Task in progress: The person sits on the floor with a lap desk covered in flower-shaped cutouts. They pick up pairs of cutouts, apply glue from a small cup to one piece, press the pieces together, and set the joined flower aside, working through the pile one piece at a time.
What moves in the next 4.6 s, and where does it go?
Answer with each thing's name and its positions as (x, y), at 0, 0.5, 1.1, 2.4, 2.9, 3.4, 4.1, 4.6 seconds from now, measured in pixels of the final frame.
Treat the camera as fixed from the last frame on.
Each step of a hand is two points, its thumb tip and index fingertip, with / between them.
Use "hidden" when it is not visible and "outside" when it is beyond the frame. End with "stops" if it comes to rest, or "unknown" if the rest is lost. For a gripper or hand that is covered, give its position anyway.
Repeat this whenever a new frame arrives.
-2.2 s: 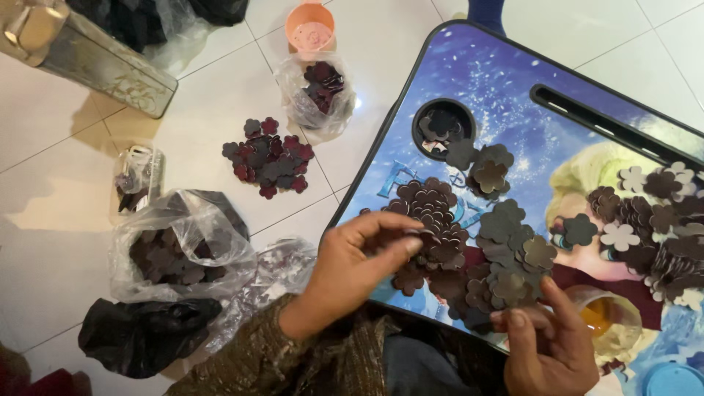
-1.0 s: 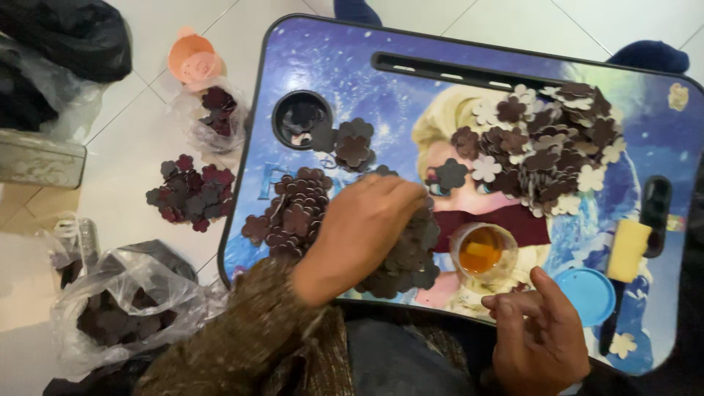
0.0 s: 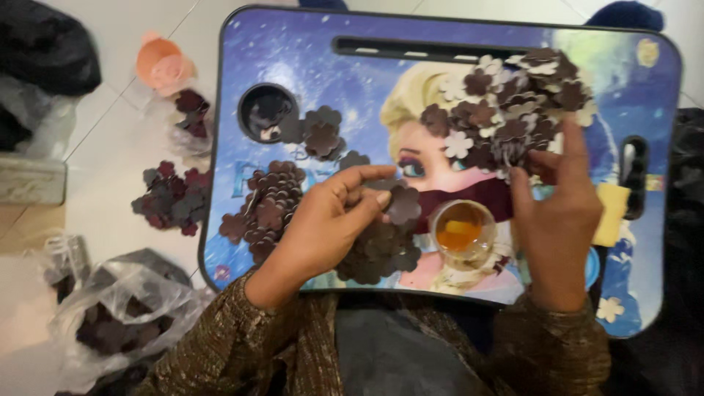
small brown flower cutout with white back: hidden (507, 252) (407, 243) (431, 272) (427, 278) (431, 293) (442, 308) (437, 302)
left hand: (389, 197)/(400, 172) (423, 257)/(419, 211) (396, 246)/(399, 236) (415, 267)/(424, 233) (413, 272)/(422, 234) (421, 281)/(431, 242) (390, 253)/(389, 236) (382, 249)/(380, 235)
right hand: (518, 171)/(577, 120) (530, 255)/(611, 203) (449, 261)/(473, 234) (466, 311)/(460, 285) (453, 298)/(437, 279) (463, 298)/(487, 279) (459, 315)/(488, 280) (457, 311)/(483, 272)

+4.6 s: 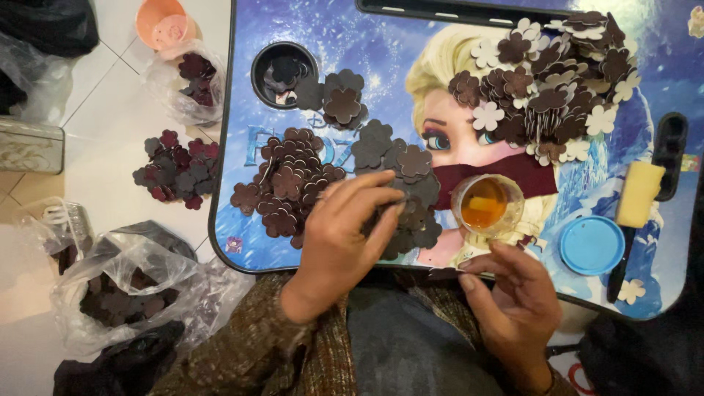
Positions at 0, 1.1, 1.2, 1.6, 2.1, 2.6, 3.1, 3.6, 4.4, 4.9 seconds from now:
small brown flower cutout with white back: (447, 272) (435, 272) (434, 271) (433, 266) (430, 264) (432, 261) (434, 254) (436, 259) (438, 255) (439, 253)
large dark brown flower cutout: hidden (433, 273) (432, 272) (432, 267) (429, 265) (432, 261) (434, 252) (436, 258) (438, 253) (439, 251)
left hand: (393, 211)/(391, 196) (412, 242)/(434, 222) (411, 241)/(432, 221) (407, 234)/(429, 215) (410, 240)/(426, 211) (423, 261)/(420, 202) (427, 256)/(420, 194) (425, 257)/(408, 189) stops
right hand: (466, 281)/(498, 241) (454, 274)/(478, 216) (453, 271)/(477, 216) (451, 267)/(481, 213) (447, 266)/(480, 213) (460, 263)/(500, 211) (445, 268)/(479, 209) stops

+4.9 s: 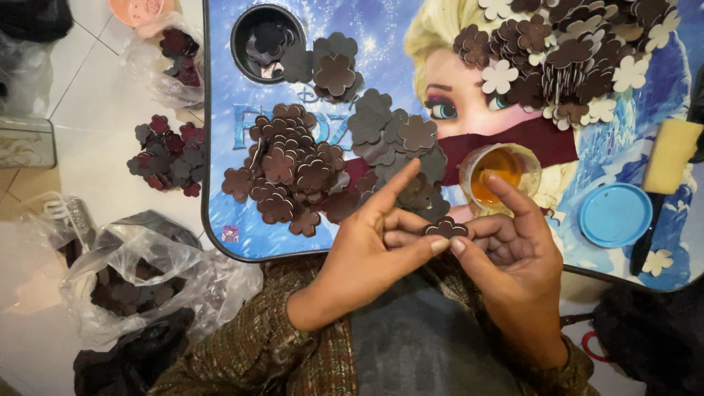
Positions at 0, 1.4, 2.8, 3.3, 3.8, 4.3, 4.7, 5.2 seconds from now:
small brown flower cutout with white back: hidden hidden (441, 204) (432, 195) (439, 197) (463, 222) (468, 228) (462, 227)
left hand: (433, 241)/(412, 165) (358, 155)/(315, 80) (431, 203)/(433, 177) (421, 198)/(426, 172) (427, 200)/(429, 174) (446, 219)/(452, 182) (450, 222)/(459, 185) (445, 221)/(452, 180)
right hand: (458, 244)/(491, 180) (593, 128)/(682, 64) (493, 204)/(521, 173) (489, 202)/(518, 176) (484, 244)/(515, 213) (510, 268)/(503, 242) (490, 250)/(472, 227) (519, 268)/(504, 249)

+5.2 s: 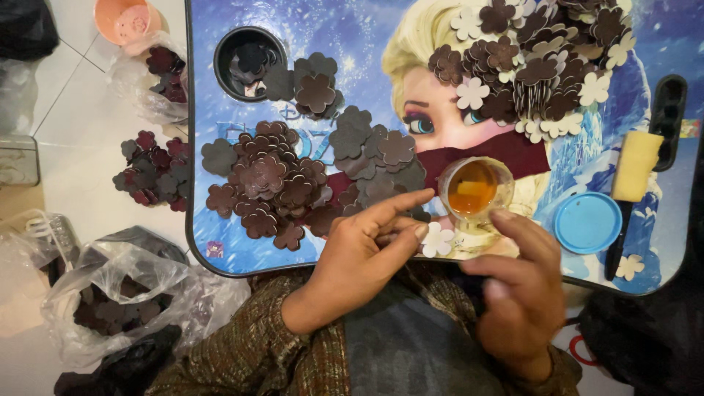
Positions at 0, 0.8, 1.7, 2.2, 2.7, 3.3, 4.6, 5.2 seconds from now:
small brown flower cutout with white back: (437, 239) (453, 249) (447, 243) (457, 250) (438, 258) (423, 258) (424, 253) (427, 252)
large dark brown flower cutout: hidden hidden hidden (413, 205) (428, 249) (421, 259) (423, 253) (427, 251)
left hand: (420, 233)/(427, 193) (370, 161)/(365, 148) (347, 153)/(348, 145) (380, 196)/(409, 189) (413, 242)/(436, 229) (396, 224)/(430, 240) (416, 259)/(425, 210) (415, 256)/(416, 202)
right hand: (490, 277)/(474, 260) (467, 265)/(509, 227) (464, 254)/(497, 220) (480, 259)/(519, 213) (464, 256)/(488, 190) (444, 254)/(472, 187) (442, 260)/(472, 195) (445, 252)/(476, 193)

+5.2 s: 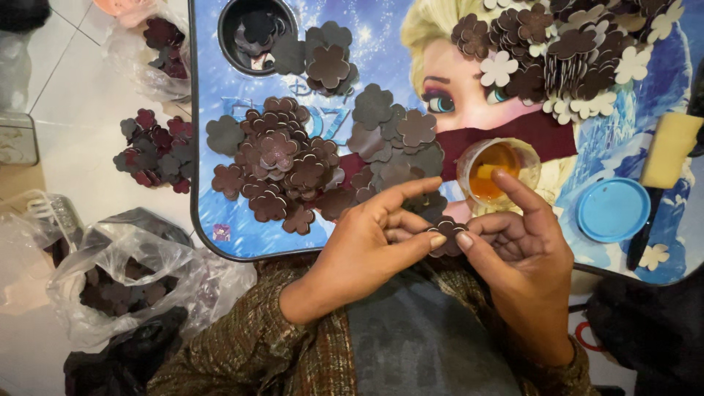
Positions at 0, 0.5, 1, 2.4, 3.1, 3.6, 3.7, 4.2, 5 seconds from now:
small brown flower cutout with white back: hidden hidden hidden hidden hidden hidden hidden (479, 232) (456, 213)
large brown flower cutout: (329, 66) (329, 66) (329, 66) (329, 66) (329, 66) (330, 72) (341, 73) (365, 94) (365, 94)
left hand: (435, 240)/(436, 183) (435, 238)/(436, 181) (439, 248)/(437, 178) (276, 148)/(251, 86) (280, 81)/(251, 4) (316, 86)/(325, 31) (336, 91)/(342, 34) (474, 244)/(486, 197) (437, 211)/(458, 190)
right hand: (465, 237)/(500, 174) (459, 242)/(493, 176) (463, 238)/(499, 173) (604, 154)/outside (551, 88)/outside (683, 96)/outside (687, 104)/outside (504, 242)/(556, 153) (478, 233)/(464, 213)

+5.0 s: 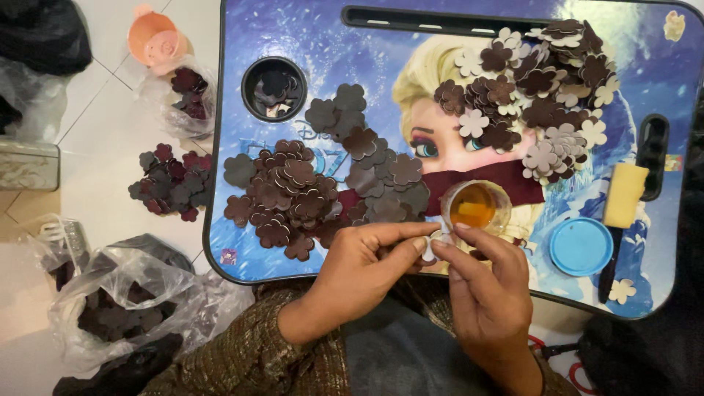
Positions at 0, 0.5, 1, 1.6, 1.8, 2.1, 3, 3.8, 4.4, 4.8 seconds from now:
small brown flower cutout with white back: (436, 244) (431, 245) (428, 244) (440, 275) (443, 286) (435, 282) (456, 273) (413, 269) (416, 269) (437, 273)
left hand: (419, 242)/(438, 225) (415, 245)/(422, 209) (415, 243)/(426, 210) (425, 258)/(443, 221) (426, 271)/(443, 224) (415, 274)/(433, 230) (370, 178)/(368, 163) (390, 239)/(375, 229) (346, 166)/(348, 158) (366, 152)/(366, 147)
right hand: (455, 263)/(442, 244) (476, 257)/(460, 239) (459, 263)/(440, 242) (467, 273)/(517, 232) (462, 279)/(519, 221) (458, 278)/(509, 215) (478, 273)/(528, 221) (428, 272)/(447, 214) (434, 272)/(462, 213) (458, 280)/(494, 225)

